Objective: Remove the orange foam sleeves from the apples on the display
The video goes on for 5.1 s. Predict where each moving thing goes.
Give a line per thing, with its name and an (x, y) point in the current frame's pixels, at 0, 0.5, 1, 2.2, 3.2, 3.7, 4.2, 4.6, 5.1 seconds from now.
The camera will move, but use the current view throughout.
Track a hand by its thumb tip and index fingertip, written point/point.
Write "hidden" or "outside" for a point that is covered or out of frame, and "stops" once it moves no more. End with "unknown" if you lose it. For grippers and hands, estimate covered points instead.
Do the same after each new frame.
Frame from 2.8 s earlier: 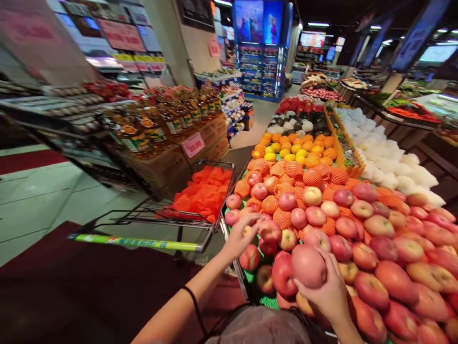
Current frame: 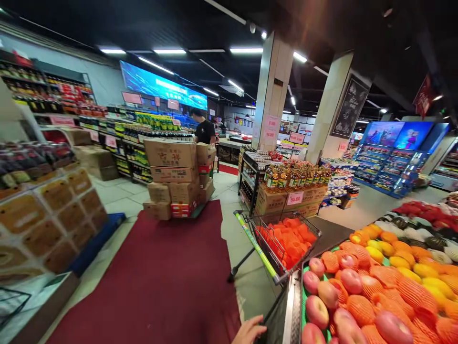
large pink-red apple: hidden hidden outside outside (350, 309) stops
red apple: (330, 262) (330, 262) (330, 262) (329, 262) (329, 265) (327, 264) (324, 270) (321, 276) (321, 284)
orange foam sleeve: (330, 262) (330, 262) (330, 262) (329, 262) (329, 265) (327, 264) (324, 270) (321, 276) (321, 284)

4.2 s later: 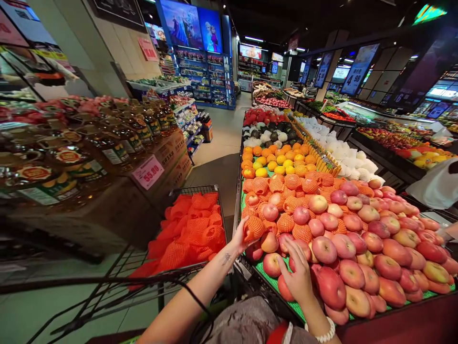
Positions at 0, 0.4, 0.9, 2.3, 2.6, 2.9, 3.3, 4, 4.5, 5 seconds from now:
red apple: (258, 233) (265, 249) (273, 260) (292, 263) (277, 242) (260, 223) (259, 222) (255, 220) (253, 218) (247, 229)
orange foam sleeve: (257, 233) (265, 249) (273, 260) hidden hidden hidden hidden hidden hidden hidden
red apple: hidden (249, 214) (249, 214) (249, 214) (249, 214) (249, 214) (249, 214) (249, 210) (231, 202) (217, 221)
orange foam sleeve: hidden (249, 214) (249, 214) (249, 214) (249, 214) (249, 214) (249, 214) (249, 210) (231, 202) (217, 221)
right hand: (280, 257)/(280, 242) (272, 261)/(265, 257) (272, 267)/(281, 248) (307, 260)/(284, 261) unknown

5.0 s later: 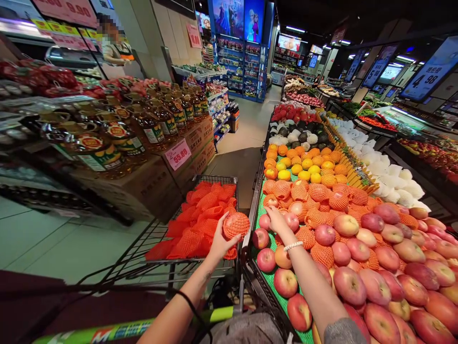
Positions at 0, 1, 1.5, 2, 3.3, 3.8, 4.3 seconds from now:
red apple: (236, 226) (293, 307) hidden hidden (269, 237) (273, 237) (277, 237)
orange foam sleeve: (236, 226) (285, 314) (212, 232) hidden hidden hidden hidden
small red apple: hidden hidden hidden hidden (233, 268) (248, 239) (272, 221)
left hand: (240, 233)/(229, 214) (282, 304)/(282, 264) (204, 239)/(208, 230) (220, 275)/(226, 254) (237, 277)/(233, 254) (256, 250)/(248, 229) (282, 226)/(272, 212)

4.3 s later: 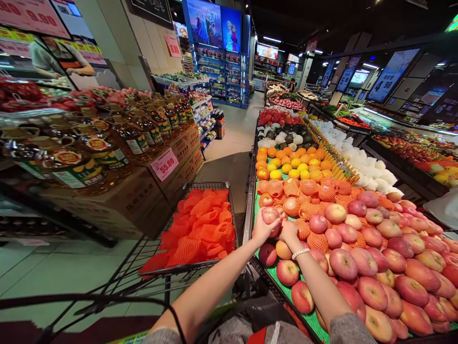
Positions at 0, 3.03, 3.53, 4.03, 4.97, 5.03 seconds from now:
red apple: (302, 228) hidden (283, 229) (272, 231) (319, 232) (321, 233)
orange foam sleeve: (302, 228) hidden (282, 228) (272, 232) (187, 223) (187, 223)
left hand: (280, 219)/(268, 208) (277, 234)/(279, 224) (276, 223)/(282, 223) (272, 236)/(272, 223) (205, 228)/(199, 225) (207, 230)/(201, 226)

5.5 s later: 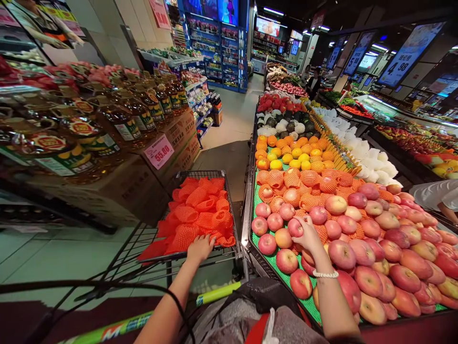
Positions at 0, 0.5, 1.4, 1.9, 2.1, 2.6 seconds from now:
shopping cart with green handle: (189, 229) (188, 230) (185, 232) (182, 231) (173, 234) (173, 234)
red apple: (296, 227) (292, 222) (287, 213) stops
apple in orange foam sleeve: (276, 179) (276, 179) (276, 179) (264, 193) (256, 203) (240, 243)
left hand: (214, 238)/(210, 237) (213, 237)/(210, 238) (213, 237)/(211, 239) (215, 234)/(216, 232) (236, 230)/(245, 221) (242, 260)/(248, 231)

